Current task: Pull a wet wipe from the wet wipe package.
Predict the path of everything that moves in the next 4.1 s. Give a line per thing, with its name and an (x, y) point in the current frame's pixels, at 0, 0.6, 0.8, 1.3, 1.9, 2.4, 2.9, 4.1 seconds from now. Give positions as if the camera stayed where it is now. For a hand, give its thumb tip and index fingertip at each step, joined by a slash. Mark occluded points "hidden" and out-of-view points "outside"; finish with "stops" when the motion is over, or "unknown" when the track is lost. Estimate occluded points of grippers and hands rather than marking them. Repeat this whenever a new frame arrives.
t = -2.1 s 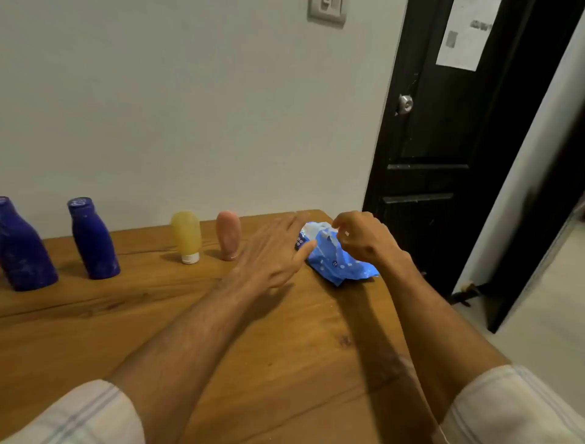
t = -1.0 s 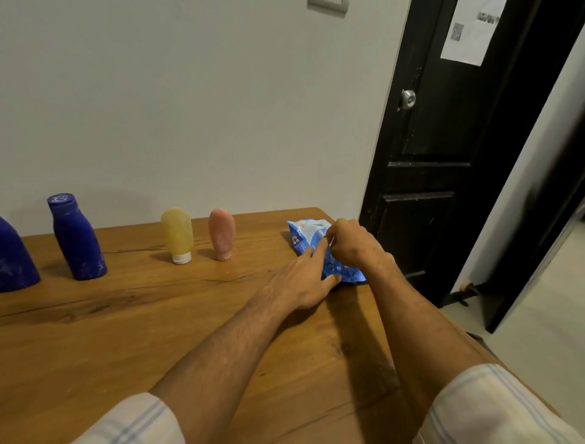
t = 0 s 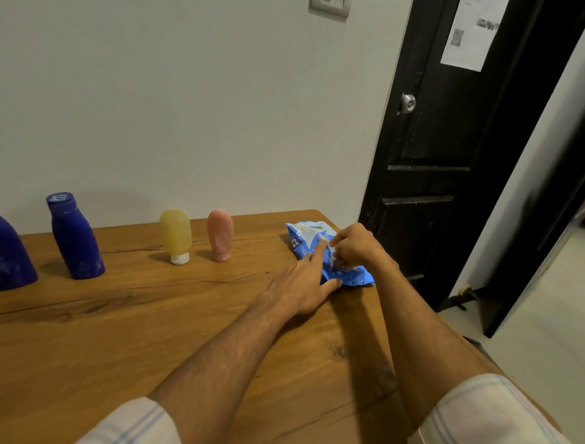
white wet wipe: hidden (334, 255) (334, 255) (335, 255) (337, 252) (338, 249) (335, 246) (339, 221)
left hand: (342, 277)/(323, 232) (343, 275)/(324, 234) (343, 275)/(323, 234) (344, 275)/(324, 236) (349, 279)/(334, 246) (352, 280)/(334, 253) (347, 278)/(322, 244) (343, 272)/(317, 250)
right hand: (336, 251)/(332, 249) (333, 244)/(335, 244) (331, 256)/(337, 249) (333, 254)/(338, 252) (342, 241)/(341, 242) (344, 239)/(345, 239) (337, 240)/(341, 241) (355, 207)/(350, 204)

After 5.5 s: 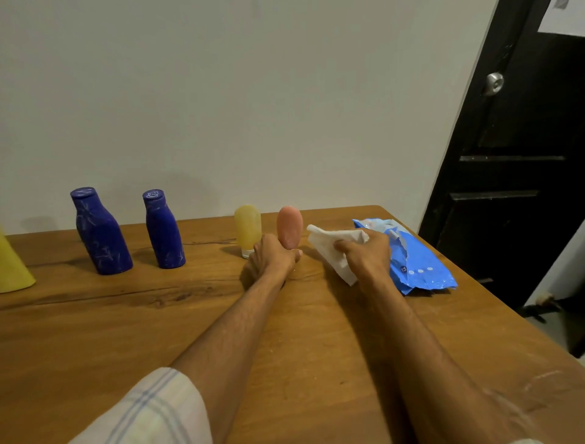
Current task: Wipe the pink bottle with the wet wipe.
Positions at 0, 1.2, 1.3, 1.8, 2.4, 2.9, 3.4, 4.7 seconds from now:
white wet wipe: (335, 249) (300, 262) (286, 273) (238, 330) (222, 376) (173, 387) (202, 378) (148, 408)
pink bottle: (290, 230) (262, 235) (243, 246) (166, 309) (126, 347) (118, 341) (127, 346) (138, 352)
left hand: (301, 248)/(284, 245) (270, 262)/(254, 262) (257, 274)/(233, 273) (176, 345)/(180, 324) (134, 416)/(165, 349) (125, 410)/(158, 348) (138, 415)/(156, 345) (139, 434)/(170, 354)
right hand: (339, 240)/(347, 236) (302, 242)/(299, 236) (286, 252)/(283, 243) (226, 301)/(231, 281) (244, 313)/(209, 321) (162, 360)/(163, 333) (196, 336)/(198, 314) (147, 410)/(150, 353)

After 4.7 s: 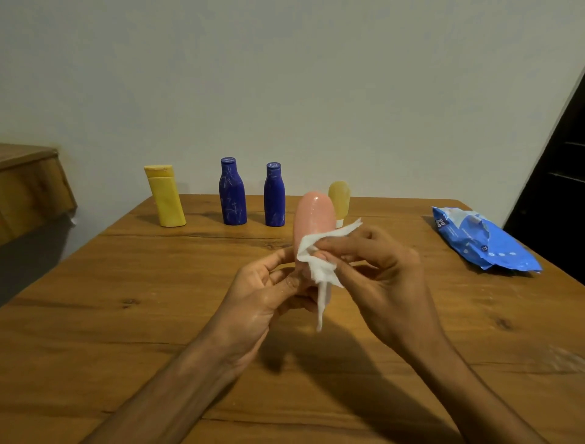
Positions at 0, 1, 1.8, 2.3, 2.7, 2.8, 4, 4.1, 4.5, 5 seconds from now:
white wet wipe: (321, 262) (314, 270) (340, 244) (345, 253) (329, 267) (331, 263) (337, 253) (326, 269) (317, 272) (322, 264)
pink bottle: (313, 233) (320, 245) (323, 252) (309, 235) (312, 238) (312, 241) (317, 253) (316, 249) (319, 249) (326, 256)
left hand: (312, 278)/(315, 251) (321, 295)/(321, 261) (329, 291)/(325, 262) (309, 266)/(313, 251) (315, 274)/(319, 254) (315, 276)/(321, 256) (326, 290)/(324, 263) (324, 293)/(320, 258) (325, 294)/(325, 263) (327, 299)/(328, 273)
right hand: (328, 256)/(317, 237) (309, 273)/(301, 252) (339, 242)/(337, 224) (349, 243)/(345, 231) (331, 256)/(325, 242) (330, 252)/(325, 238) (335, 244)/(333, 231) (326, 259)/(320, 245) (313, 270)/(308, 252) (316, 262)/(316, 244)

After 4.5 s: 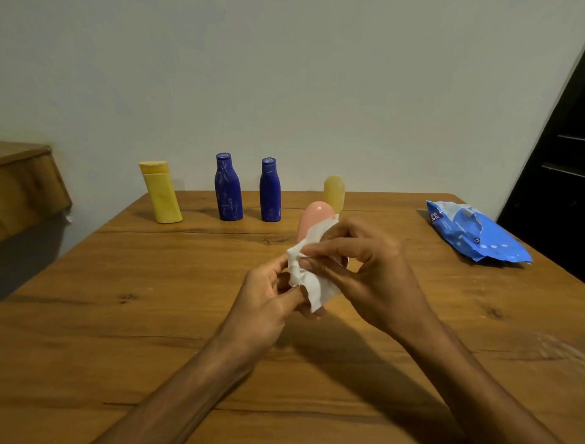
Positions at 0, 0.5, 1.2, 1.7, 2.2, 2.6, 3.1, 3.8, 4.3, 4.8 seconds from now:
white wet wipe: (312, 265) (316, 257) (327, 254) (343, 240) (334, 224) (337, 221) (325, 231) (303, 232) (326, 233) (322, 232)
pink bottle: (314, 242) (321, 249) (321, 250) (322, 250) (313, 247) (315, 252) (311, 253) (308, 268) (309, 248) (311, 254)
left hand: (319, 286)/(319, 256) (322, 291)/(322, 265) (325, 291)/(324, 262) (328, 276)/(326, 261) (315, 279)/(314, 259) (324, 285)/(319, 258) (316, 281)/(317, 260) (304, 277)/(314, 261) (315, 280)/(316, 259) (318, 280)/(320, 262)
right hand: (307, 262)/(302, 245) (310, 254)/(310, 237) (324, 244)/(321, 231) (339, 226)/(338, 212) (351, 231)/(339, 208) (319, 240)/(326, 223) (328, 252)/(314, 248) (309, 273)/(298, 259) (339, 228)/(331, 219) (329, 244)/(326, 234)

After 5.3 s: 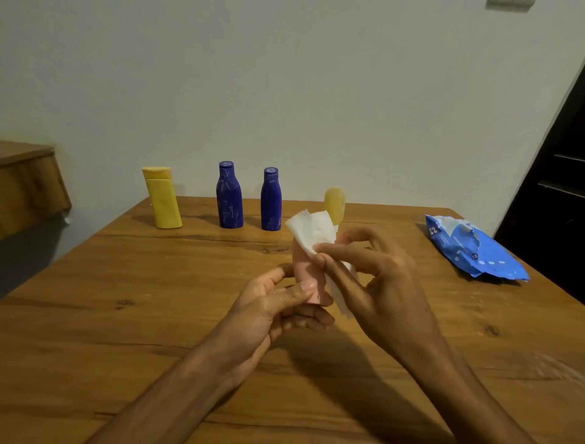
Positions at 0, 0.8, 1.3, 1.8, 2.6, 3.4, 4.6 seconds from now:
white wet wipe: (318, 240) (336, 240) (322, 254) (302, 243) (338, 236) (347, 246) (298, 255)
pink bottle: (309, 263) (320, 267) (312, 265) (319, 271) stops
left hand: (316, 288)/(316, 268) (324, 299)/(319, 273) (317, 295)/(316, 273) (322, 300)/(322, 280) (319, 294)/(324, 276) (317, 292)/(327, 283) (315, 300)/(319, 282)
right hand: (321, 263)/(315, 244) (335, 252)/(330, 231) (326, 266)/(315, 244) (320, 269)/(307, 252) (338, 246)/(331, 229) (344, 239)/(342, 223) (307, 283)/(298, 269)

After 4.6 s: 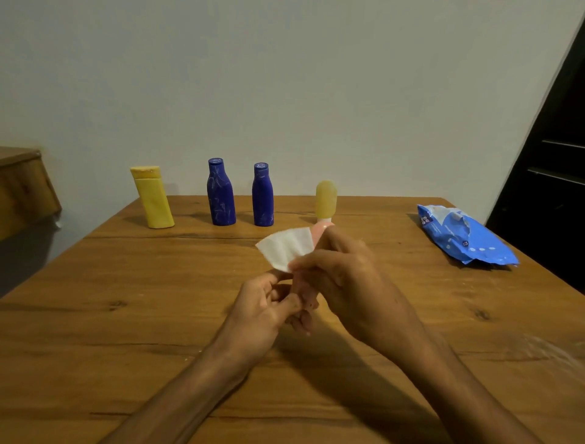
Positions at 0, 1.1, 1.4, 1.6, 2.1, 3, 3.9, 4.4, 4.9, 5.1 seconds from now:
white wet wipe: (288, 248) (356, 222) (343, 233) (328, 241) (309, 245) (305, 268) (310, 270) (310, 272) (307, 268) (298, 271)
pink bottle: (312, 261) (320, 252) (299, 239) (295, 240) (289, 245) (282, 233) (282, 235) (277, 238) (269, 246) (272, 247)
left hand: (306, 293)/(310, 275) (314, 281)/(320, 274) (293, 262)/(302, 248) (289, 262)/(303, 245) (292, 267)/(298, 248) (275, 252)/(297, 248) (279, 253)/(298, 252) (280, 257)/(291, 246) (267, 249)/(286, 246) (272, 252)/(294, 245)
right hand: (297, 276)/(288, 263) (355, 217)/(355, 202) (341, 220)/(338, 206) (324, 240)/(318, 223) (310, 251)/(304, 232) (297, 266)/(295, 254) (302, 260)/(299, 248) (302, 261)/(299, 250) (301, 259)/(300, 247) (291, 271)/(287, 257)

